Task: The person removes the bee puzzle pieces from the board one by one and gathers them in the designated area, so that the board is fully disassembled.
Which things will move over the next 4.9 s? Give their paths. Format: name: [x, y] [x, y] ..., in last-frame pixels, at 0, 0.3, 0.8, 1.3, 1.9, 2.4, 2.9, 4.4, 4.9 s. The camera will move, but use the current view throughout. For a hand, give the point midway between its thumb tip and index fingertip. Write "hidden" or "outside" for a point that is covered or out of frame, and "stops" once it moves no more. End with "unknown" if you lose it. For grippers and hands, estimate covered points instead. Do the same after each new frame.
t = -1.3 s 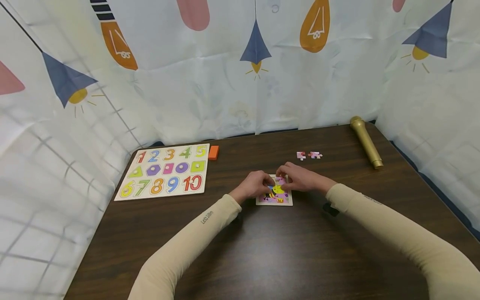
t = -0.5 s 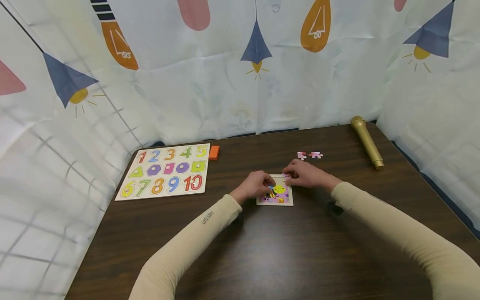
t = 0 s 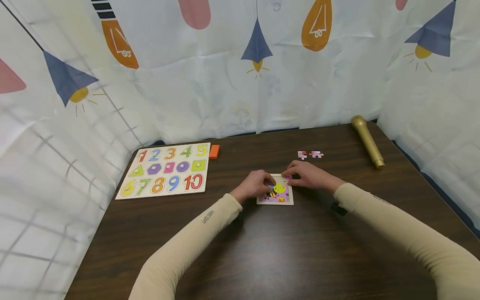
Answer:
pink corner jigsaw piece: [287, 178] [288, 179] [287, 178] [288, 178] [287, 177] [288, 177] [306, 156] [333, 155] [332, 154]
right hand: [279, 181] [280, 181] [280, 180] [279, 180] [277, 180] [279, 178] [301, 157] [326, 155] [322, 153]

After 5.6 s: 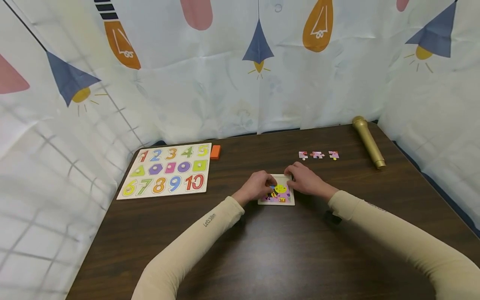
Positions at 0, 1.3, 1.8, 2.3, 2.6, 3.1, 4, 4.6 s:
left hand: [268, 188] [260, 185] stops
right hand: [281, 180] [268, 184] [266, 186] [263, 188] stops

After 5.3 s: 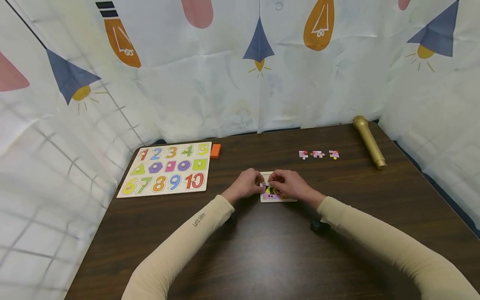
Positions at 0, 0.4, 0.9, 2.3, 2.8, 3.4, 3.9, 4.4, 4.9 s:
pink jigsaw piece with blue wing tip: [266, 186] [266, 185] [269, 183] [273, 185] [275, 185] stops

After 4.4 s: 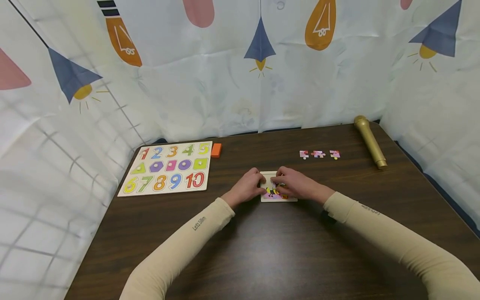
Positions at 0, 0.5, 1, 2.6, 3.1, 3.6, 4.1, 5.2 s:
pink jigsaw piece with blue wing tip: [277, 184] [277, 183] [303, 166] hidden [304, 164] stops
right hand: [267, 188] [270, 185] [295, 168] [290, 170] [272, 187] [270, 188] [268, 192] [268, 186]

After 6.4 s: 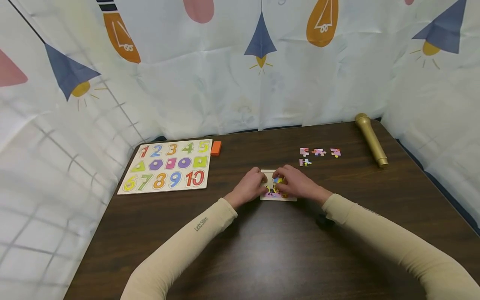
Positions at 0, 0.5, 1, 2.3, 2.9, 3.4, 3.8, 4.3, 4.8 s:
blue and yellow bee-body jigsaw piece: [278, 180] [281, 180] [283, 180] [286, 178] [285, 179] [286, 178] [287, 177] [309, 164] [323, 161]
right hand: [268, 184] [270, 185] [272, 186] [277, 182] [275, 184] [277, 183] [278, 183] [300, 166] [314, 163]

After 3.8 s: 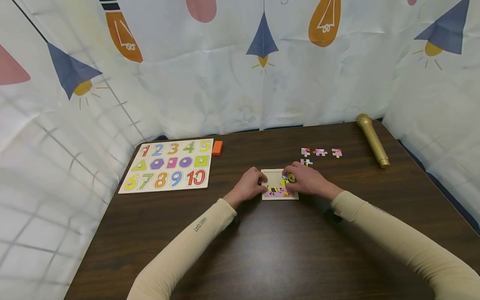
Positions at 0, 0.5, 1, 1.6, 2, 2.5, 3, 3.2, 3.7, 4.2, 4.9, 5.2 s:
blue and yellow bee-body jigsaw piece: [289, 178] [310, 164] [324, 161] [320, 162] stops
right hand: [279, 183] [301, 167] [315, 163] [312, 163] [315, 164] [315, 164] [315, 164] [314, 162] [292, 173] [281, 183] stops

